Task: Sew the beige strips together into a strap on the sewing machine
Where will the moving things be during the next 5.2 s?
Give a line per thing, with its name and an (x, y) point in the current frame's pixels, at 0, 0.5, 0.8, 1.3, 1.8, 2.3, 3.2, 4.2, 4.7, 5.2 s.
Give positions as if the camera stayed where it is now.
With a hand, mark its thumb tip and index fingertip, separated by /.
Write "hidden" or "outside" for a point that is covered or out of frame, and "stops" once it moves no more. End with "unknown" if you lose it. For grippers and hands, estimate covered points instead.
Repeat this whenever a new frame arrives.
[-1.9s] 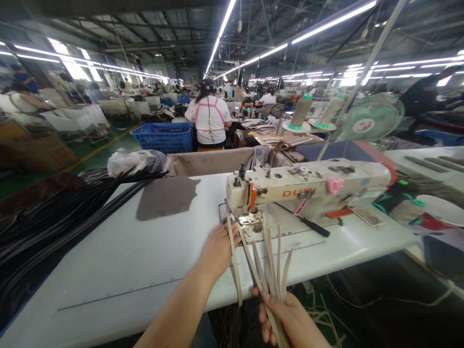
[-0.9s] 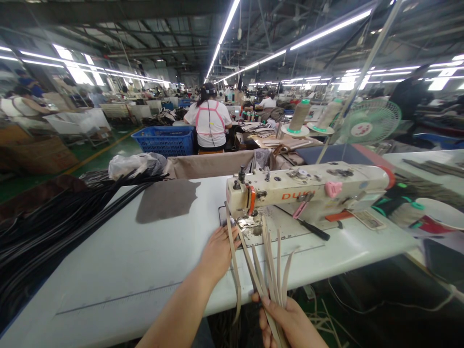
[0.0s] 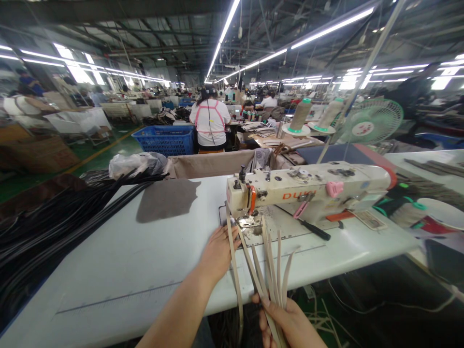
bundle of beige strips: (272, 291) (272, 291) (271, 291) (271, 291) (271, 291) (270, 292) (271, 293) (272, 293) (276, 287) (276, 280)
right hand: (262, 293)/(254, 299) (262, 294)/(253, 300) (262, 294)/(253, 299) (261, 294)/(253, 302) (261, 294)/(252, 300) (261, 294)/(252, 302) (262, 296)/(252, 303) (261, 296)/(252, 304) (266, 285)/(256, 293) (264, 281)/(259, 272)

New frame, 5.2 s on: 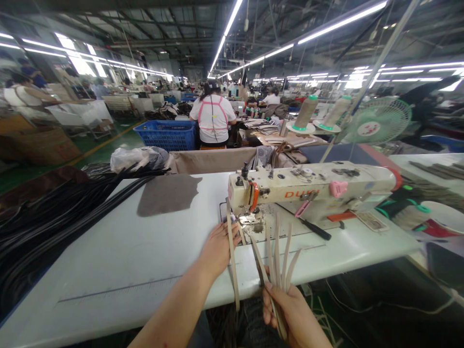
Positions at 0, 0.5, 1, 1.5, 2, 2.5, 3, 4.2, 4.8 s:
bundle of beige strips: (276, 277) (265, 261) (258, 251) (256, 248) (265, 273) (268, 283) stops
right hand: (263, 278)/(258, 269) (252, 261)/(252, 251) (246, 254)/(247, 243) (246, 250)/(246, 247) (254, 272)/(250, 275) (259, 284)/(251, 286) (258, 285)/(251, 288) (261, 289)/(251, 292) (259, 288)/(251, 292)

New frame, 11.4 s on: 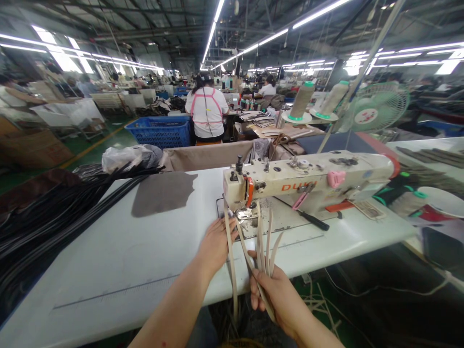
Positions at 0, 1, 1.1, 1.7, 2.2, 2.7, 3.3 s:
bundle of beige strips: (264, 265) (264, 270) (264, 268) (263, 270) (259, 274) (258, 273) (253, 276)
single beige strip: (231, 256) (234, 254) (235, 252) (239, 247) (243, 244) (245, 242) (243, 240)
right hand: (251, 265)/(250, 254) (255, 271)/(249, 275) (255, 273)/(249, 277) (253, 277)/(251, 278) (249, 278)/(249, 276) (246, 279)/(250, 278) (241, 279)/(245, 280)

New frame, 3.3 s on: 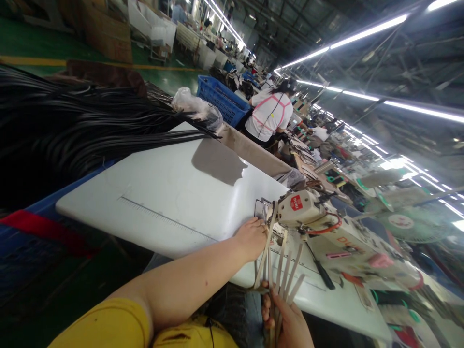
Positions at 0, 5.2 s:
single beige strip: (266, 249) (255, 249)

